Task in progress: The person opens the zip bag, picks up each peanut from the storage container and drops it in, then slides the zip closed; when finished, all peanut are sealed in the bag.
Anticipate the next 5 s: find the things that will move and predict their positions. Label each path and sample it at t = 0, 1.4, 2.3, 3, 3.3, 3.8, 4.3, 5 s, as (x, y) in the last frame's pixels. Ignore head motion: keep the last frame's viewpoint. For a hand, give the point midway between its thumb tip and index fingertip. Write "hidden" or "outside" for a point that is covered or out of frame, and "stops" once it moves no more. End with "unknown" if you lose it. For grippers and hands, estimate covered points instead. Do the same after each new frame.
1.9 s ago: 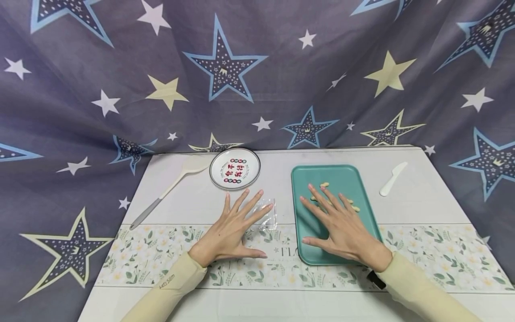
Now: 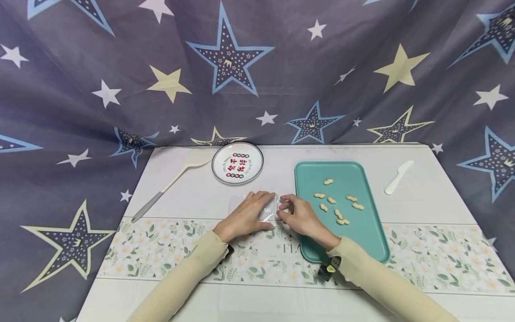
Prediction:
clear plastic zip bag: (257, 209) (256, 209) (256, 209) (262, 215) (263, 217) (265, 217) (267, 214) (268, 213)
left hand: (269, 210) (271, 208) (268, 204) (264, 195) (263, 197) (261, 195) (263, 198) (262, 202)
right hand: (274, 204) (269, 208) (268, 209) (268, 211) (267, 212) (268, 209) (268, 206) (267, 204)

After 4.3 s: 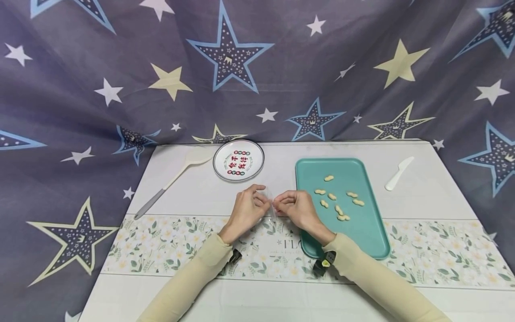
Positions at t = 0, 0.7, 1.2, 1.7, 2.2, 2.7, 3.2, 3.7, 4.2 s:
clear plastic zip bag: (268, 211) (269, 210) (268, 207) (263, 204) (259, 203) stops

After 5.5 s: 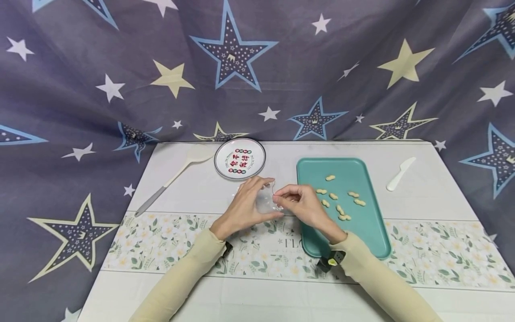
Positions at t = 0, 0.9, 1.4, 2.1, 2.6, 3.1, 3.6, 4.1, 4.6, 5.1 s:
peanut in shell: (345, 217) (345, 217) (345, 217) (345, 217) (345, 217) (343, 219) (341, 216) (327, 207) (310, 201) (298, 198)
right hand: (268, 198) (292, 196) (313, 194) (333, 201) (340, 215) (338, 221) (336, 217) (324, 210) (307, 203) (294, 200)

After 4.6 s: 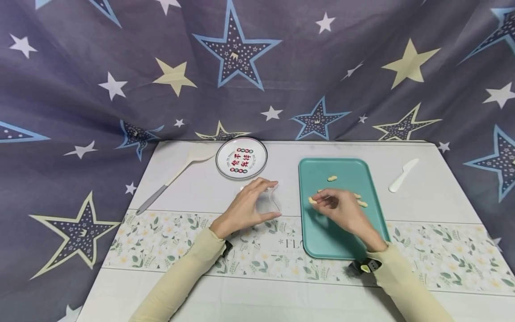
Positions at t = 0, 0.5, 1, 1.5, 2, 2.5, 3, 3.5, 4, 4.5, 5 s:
peanut in shell: (312, 201) (300, 198) (286, 200) (283, 201) hidden hidden hidden hidden hidden hidden hidden
right hand: (309, 204) (296, 201) (284, 202) (279, 203) (282, 202) (293, 202) (310, 205) (322, 206) (331, 206) stops

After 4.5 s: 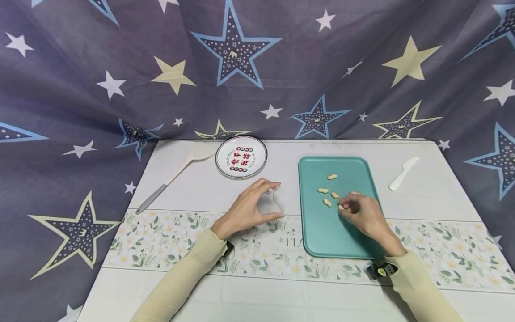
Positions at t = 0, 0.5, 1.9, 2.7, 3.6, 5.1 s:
peanut in shell: (341, 207) (341, 207) (311, 197) (289, 198) hidden hidden
right hand: (334, 208) (334, 207) (303, 197) (282, 199) (279, 201) (316, 202)

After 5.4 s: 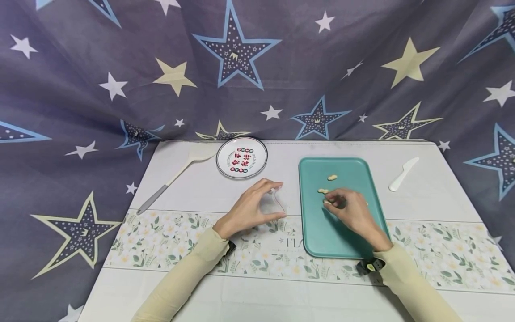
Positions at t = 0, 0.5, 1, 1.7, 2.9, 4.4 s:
peanut in shell: (327, 203) (327, 203) (326, 204) (325, 205) (307, 199) (287, 198)
right hand: (320, 201) (319, 202) (319, 203) (319, 205) (300, 199) (281, 200)

